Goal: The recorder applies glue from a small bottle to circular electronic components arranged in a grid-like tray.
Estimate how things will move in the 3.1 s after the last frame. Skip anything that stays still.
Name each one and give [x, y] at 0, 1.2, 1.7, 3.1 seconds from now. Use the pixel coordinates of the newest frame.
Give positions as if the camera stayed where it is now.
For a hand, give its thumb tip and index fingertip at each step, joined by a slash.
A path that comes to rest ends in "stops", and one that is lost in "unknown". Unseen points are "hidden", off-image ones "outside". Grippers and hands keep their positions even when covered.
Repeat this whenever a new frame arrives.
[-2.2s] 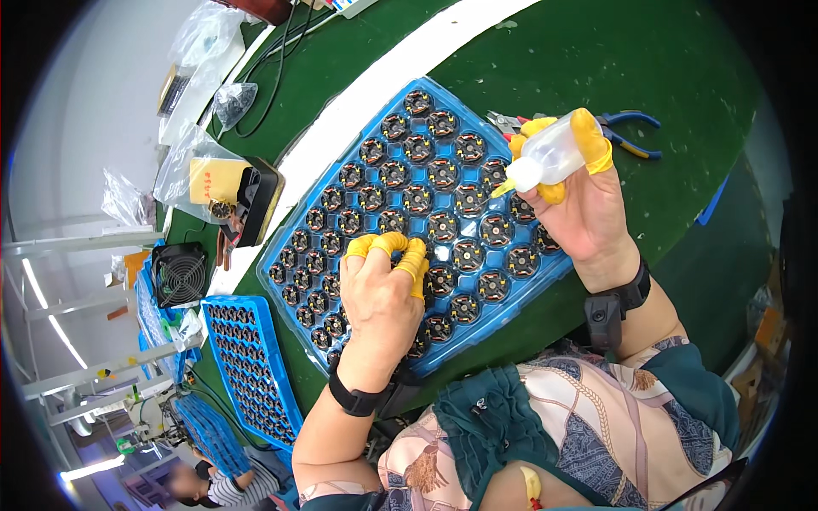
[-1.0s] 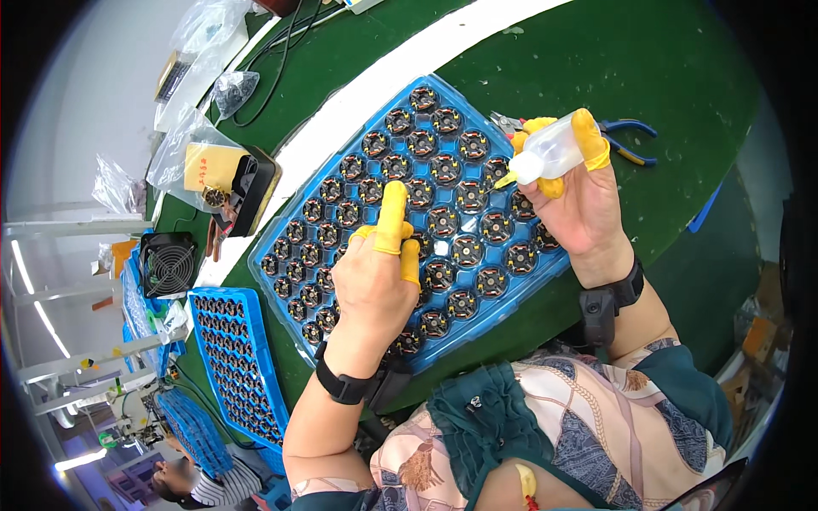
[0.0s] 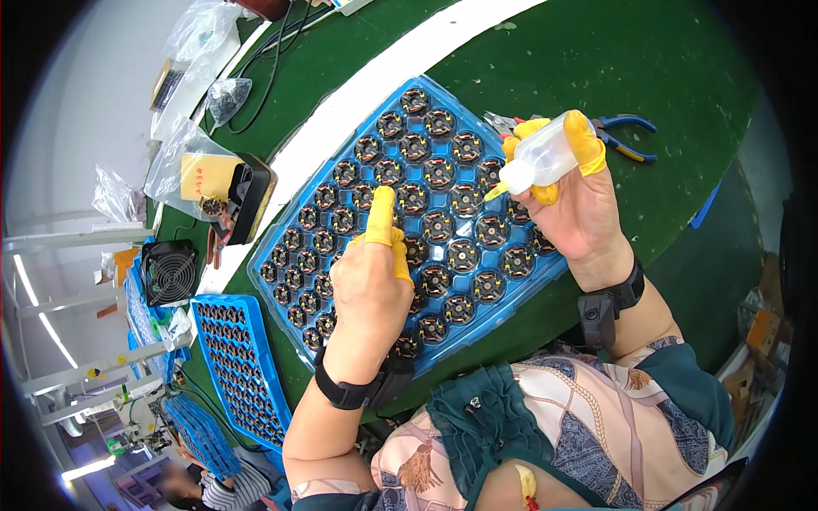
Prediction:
small translucent glue bottle with yellow nozzle: [544, 155] [544, 156] [551, 151] [499, 221]
left hand: [393, 253]/[388, 217] [397, 247]/[393, 201] [271, 308]/[239, 284] [298, 338]/[268, 324]
right hand: [584, 127]/[538, 114] [584, 128]/[539, 117] [588, 125]/[537, 116] [483, 215]/[482, 193]

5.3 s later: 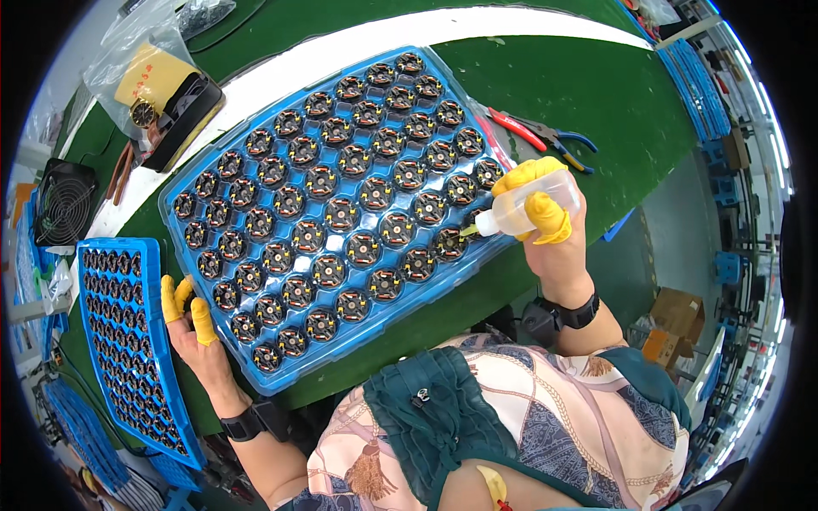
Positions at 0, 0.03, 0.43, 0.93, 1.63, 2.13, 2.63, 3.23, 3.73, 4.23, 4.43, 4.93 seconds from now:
small translucent glue bottle with yellow nozzle: [530, 204] [533, 205] [534, 205] [539, 191] [512, 173] [505, 145] [489, 140] [520, 186] [502, 213] [519, 204] [546, 194] [564, 195]
right hand: [532, 197]/[518, 180] [534, 198]/[520, 180] [529, 201]/[525, 180] [542, 187]/[530, 164] [509, 166]/[501, 150] [507, 136]/[494, 122] [484, 133]/[478, 119] [526, 174]/[507, 161] [493, 213]/[490, 186] [516, 201]/[505, 180] [555, 184]/[539, 169] [566, 185]/[556, 172]

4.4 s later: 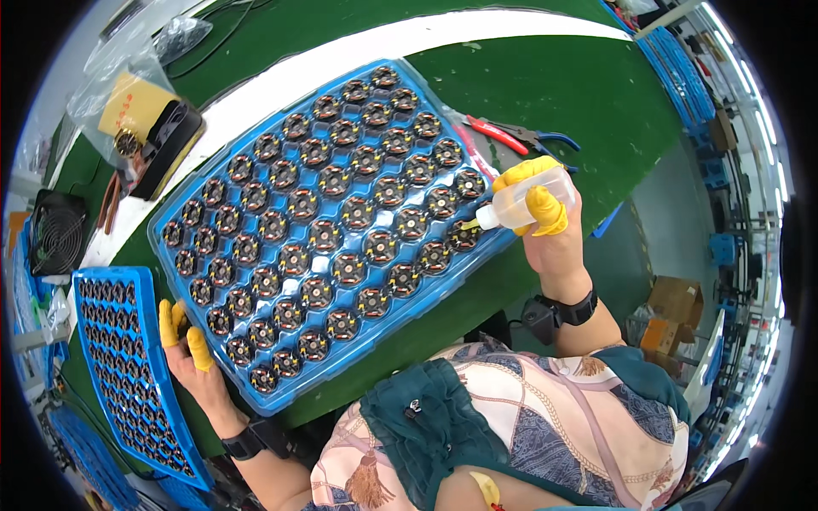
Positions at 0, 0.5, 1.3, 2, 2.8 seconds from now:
small translucent glue bottle with yellow nozzle: [528, 201] [547, 199] [532, 172] [522, 146] [517, 136]
right hand: [536, 191]/[520, 175] [548, 190]/[537, 176] [533, 165]/[524, 152] [522, 139]/[514, 123] [514, 126]/[509, 114]

